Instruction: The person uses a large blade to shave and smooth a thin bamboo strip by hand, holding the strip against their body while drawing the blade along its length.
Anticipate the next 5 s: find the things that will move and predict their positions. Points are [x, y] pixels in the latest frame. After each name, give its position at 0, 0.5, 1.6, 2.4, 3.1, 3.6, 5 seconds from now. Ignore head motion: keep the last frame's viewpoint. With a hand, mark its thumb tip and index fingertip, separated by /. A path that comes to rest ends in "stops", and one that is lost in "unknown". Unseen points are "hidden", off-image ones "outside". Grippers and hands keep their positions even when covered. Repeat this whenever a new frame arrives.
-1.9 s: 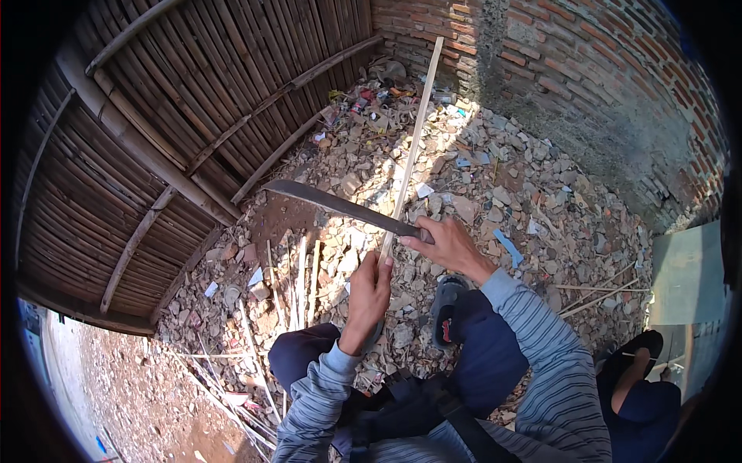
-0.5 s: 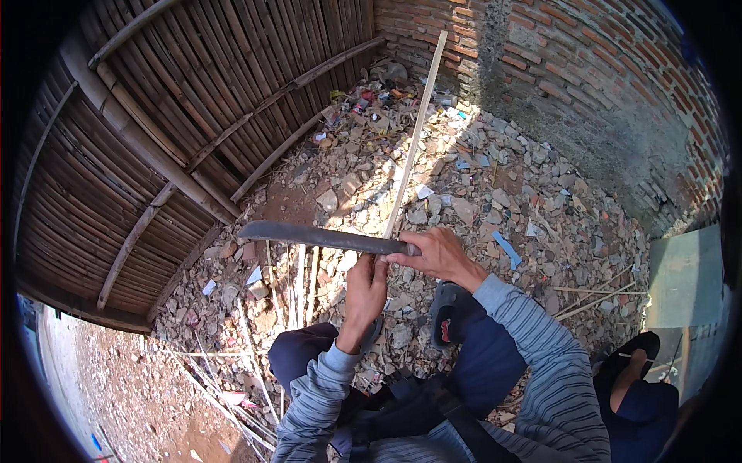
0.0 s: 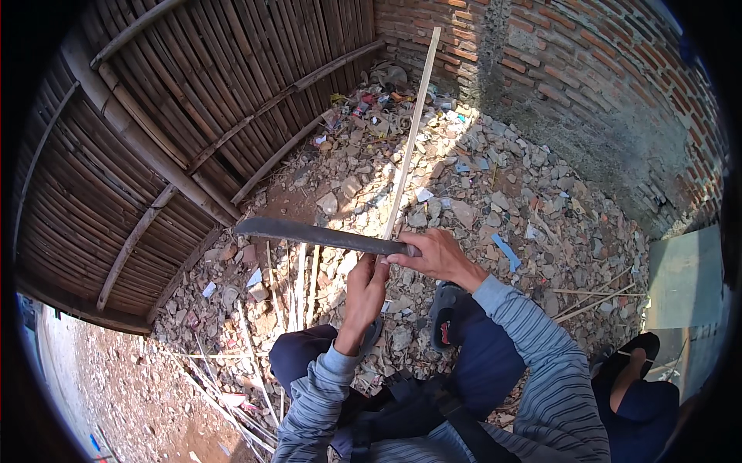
large machete: [328, 237] [344, 215] [383, 216] [339, 280] [344, 270] [344, 267] [339, 283]
long thin bamboo strip: [410, 145] [418, 158] [404, 263] [390, 261] [387, 259] [386, 260] [387, 265]
left hand: [383, 259]/[385, 258] [391, 263]/[393, 257] [371, 325]/[361, 307] [357, 319]/[350, 316] [357, 323]/[353, 317] [356, 323]/[353, 318] [357, 328]/[349, 322]
right hand: [390, 262]/[409, 252] [398, 246]/[414, 242] [418, 282]/[426, 278] [377, 313]/[389, 317] [378, 302]/[382, 310] [380, 301]/[385, 316] [380, 326]/[384, 316]

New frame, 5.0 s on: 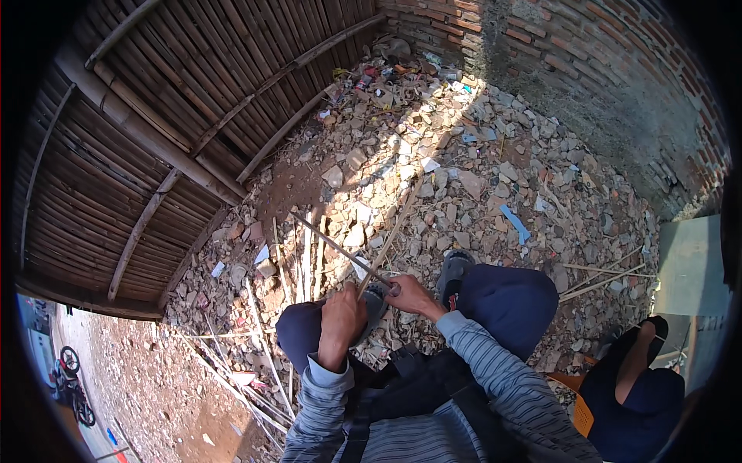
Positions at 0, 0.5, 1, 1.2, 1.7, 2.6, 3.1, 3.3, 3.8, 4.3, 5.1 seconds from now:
large machete: [344, 253] [343, 255] [347, 250] [359, 240] [351, 248] [378, 235] [395, 228] [374, 234] [364, 236] [360, 242] [380, 234]
right hand: [386, 297]/[390, 287] [386, 298]/[390, 291] [386, 295]/[393, 289] [388, 292]/[395, 290] [388, 294]/[395, 289] [399, 290]/[407, 289] [408, 281]/[416, 279] [399, 286]/[406, 281] [394, 290]/[399, 286] [395, 287]/[402, 283] [404, 283]/[412, 281]

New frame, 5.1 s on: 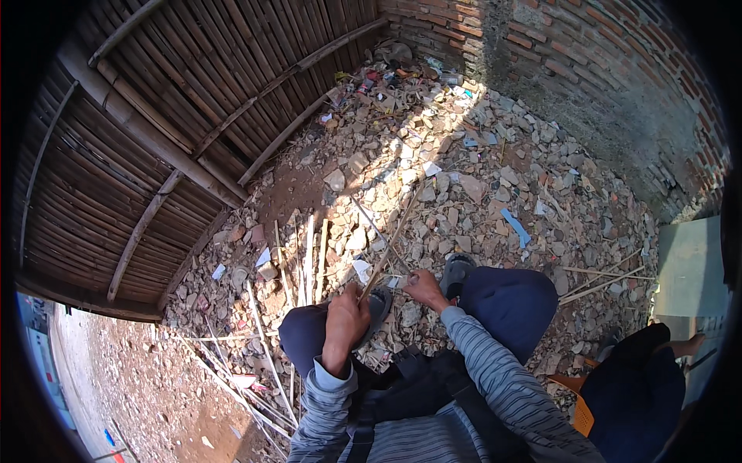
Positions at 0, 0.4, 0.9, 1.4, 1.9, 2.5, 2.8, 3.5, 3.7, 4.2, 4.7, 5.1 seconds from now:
large machete: [381, 237] [364, 244] [378, 237] [332, 261] [356, 228] [361, 224] [400, 175] [348, 223] [326, 255] [329, 246] [318, 264] [314, 267]
long thin bamboo strip: [393, 237] [392, 238] [391, 240] [384, 241] [405, 219] [411, 205] [409, 205] [396, 192] [393, 189] [391, 182] [381, 190] [383, 189]
left hand: [366, 300]/[361, 296] [365, 300]/[359, 296] [366, 303]/[360, 299] [348, 321]/[343, 313] [351, 322]/[346, 315] [344, 324]/[339, 317] [341, 325]/[336, 317] [335, 318]/[329, 312] [332, 318]/[327, 311] stops
right hand: [405, 286]/[413, 284] [398, 293]/[405, 290] [404, 287]/[411, 285] [390, 300]/[390, 286] [398, 282]/[403, 275] [405, 270]/[407, 260] [415, 248]/[420, 245] [397, 273]/[400, 258] [395, 275]/[395, 261] [393, 276]/[393, 262] [389, 285]/[387, 271] [387, 286]/[386, 273]

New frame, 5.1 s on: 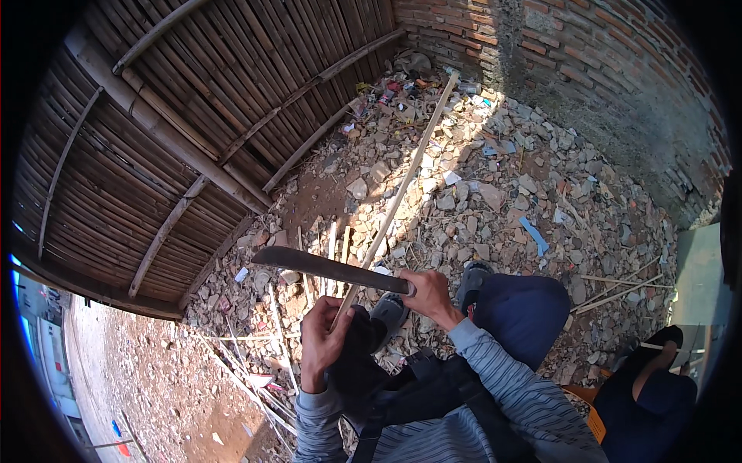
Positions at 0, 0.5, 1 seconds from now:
large machete: [334, 270] [339, 258] [363, 229]
right hand: [402, 290]/[401, 277] [403, 282]/[403, 270] [410, 273]/[413, 263]

